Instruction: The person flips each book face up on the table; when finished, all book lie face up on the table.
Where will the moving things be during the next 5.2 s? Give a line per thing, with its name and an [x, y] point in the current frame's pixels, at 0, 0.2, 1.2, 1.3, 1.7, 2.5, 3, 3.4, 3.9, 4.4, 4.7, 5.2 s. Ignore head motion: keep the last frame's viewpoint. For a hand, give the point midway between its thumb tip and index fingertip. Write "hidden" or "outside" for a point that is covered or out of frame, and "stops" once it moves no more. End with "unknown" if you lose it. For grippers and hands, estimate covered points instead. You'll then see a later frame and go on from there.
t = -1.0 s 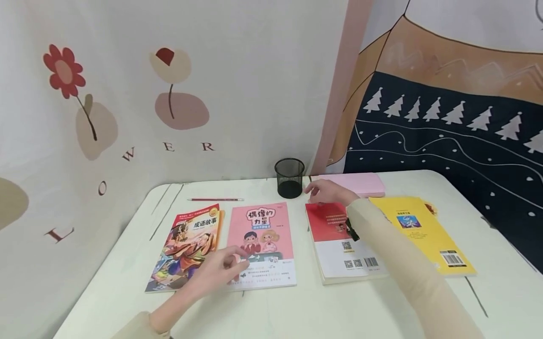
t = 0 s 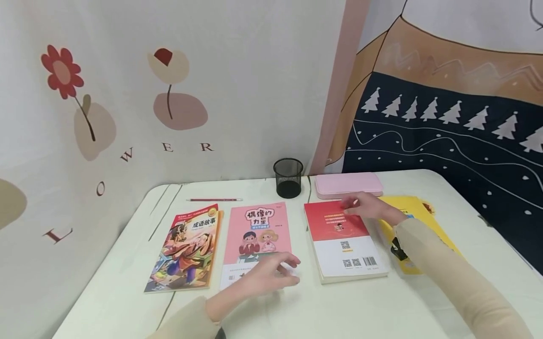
red and white book: [342, 237] [342, 237] [342, 237] [343, 237] [344, 237] [348, 229] [349, 223] [349, 227] [348, 224] stops
left hand: [293, 273] [298, 270] [314, 272] [314, 272] [313, 270] [309, 265] [306, 249] [310, 253] stops
right hand: [335, 208] [341, 206] [341, 205] [341, 205] [347, 203] [359, 188] [365, 183] [363, 184] [360, 180] [360, 176] [356, 174] [360, 170]

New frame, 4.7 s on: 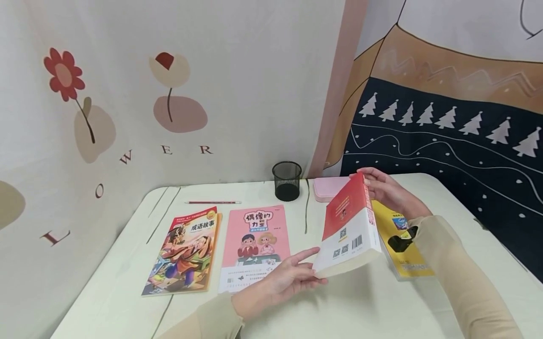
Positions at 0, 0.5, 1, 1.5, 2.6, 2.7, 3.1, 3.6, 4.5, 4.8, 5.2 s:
red and white book: [348, 226] [346, 223] [347, 221] [343, 220] [340, 221] [339, 222] [335, 226] [332, 230] [331, 242] stops
left hand: [311, 261] [310, 258] [313, 254] [314, 257] [312, 258] [310, 258] [303, 256] [302, 257] [320, 289] [325, 295] [327, 295]
right hand: [353, 177] [358, 172] [360, 171] [358, 171] [350, 176] [349, 178] [344, 185] [339, 190] [315, 197] [309, 202] [308, 205]

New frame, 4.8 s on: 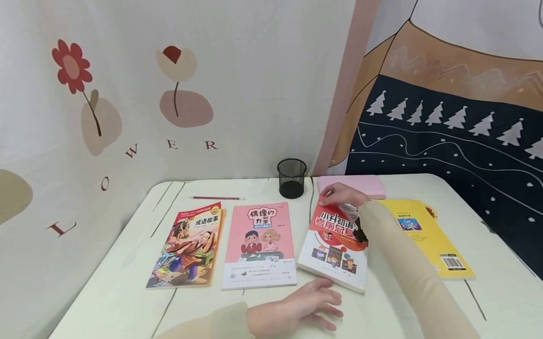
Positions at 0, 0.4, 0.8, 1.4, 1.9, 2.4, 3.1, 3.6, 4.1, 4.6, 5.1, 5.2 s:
left hand: [329, 293] [330, 294] [320, 278] [297, 254] [295, 258] [297, 264] [302, 272] [301, 267] [302, 252] [322, 245] [355, 254] [360, 255]
right hand: [314, 200] [313, 203] [326, 200] [353, 211] [352, 216] [347, 212] [339, 208] [346, 208] [381, 203] [405, 203] [412, 205] [412, 205]

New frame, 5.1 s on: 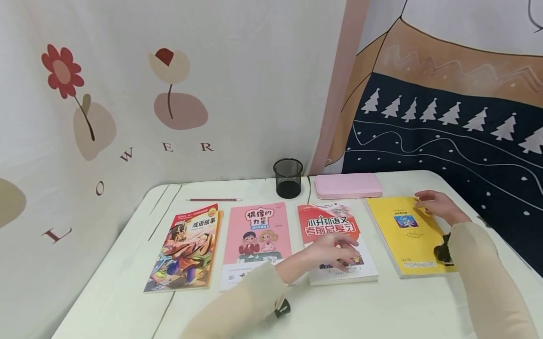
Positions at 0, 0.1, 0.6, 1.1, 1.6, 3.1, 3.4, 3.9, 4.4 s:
yellow book: [414, 234] [414, 234] [414, 234] [414, 234] [414, 234] [420, 231] [426, 230] [422, 227] [419, 228]
left hand: [352, 253] [357, 254] [379, 262] [386, 263] [397, 268] [405, 268] [405, 267] [401, 263] [393, 256]

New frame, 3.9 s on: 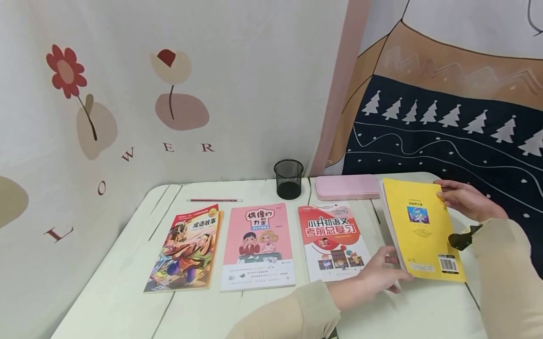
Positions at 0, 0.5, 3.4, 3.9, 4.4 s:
yellow book: [423, 229] [419, 230] [426, 210] [427, 205] [423, 205]
left hand: [401, 265] [393, 258] [381, 241] [387, 246] [392, 249]

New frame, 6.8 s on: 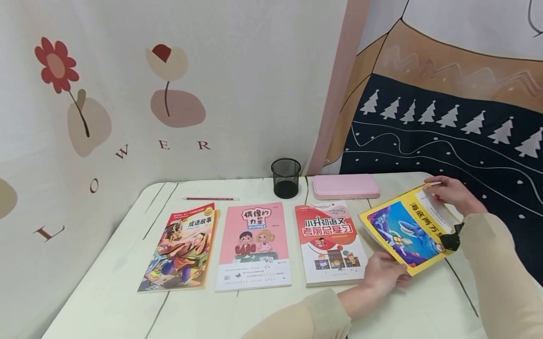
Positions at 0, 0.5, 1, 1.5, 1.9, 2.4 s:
yellow book: [412, 227] [410, 232] [410, 237] stops
left hand: [396, 263] [407, 271] [405, 284] [394, 255] [361, 223] [355, 222]

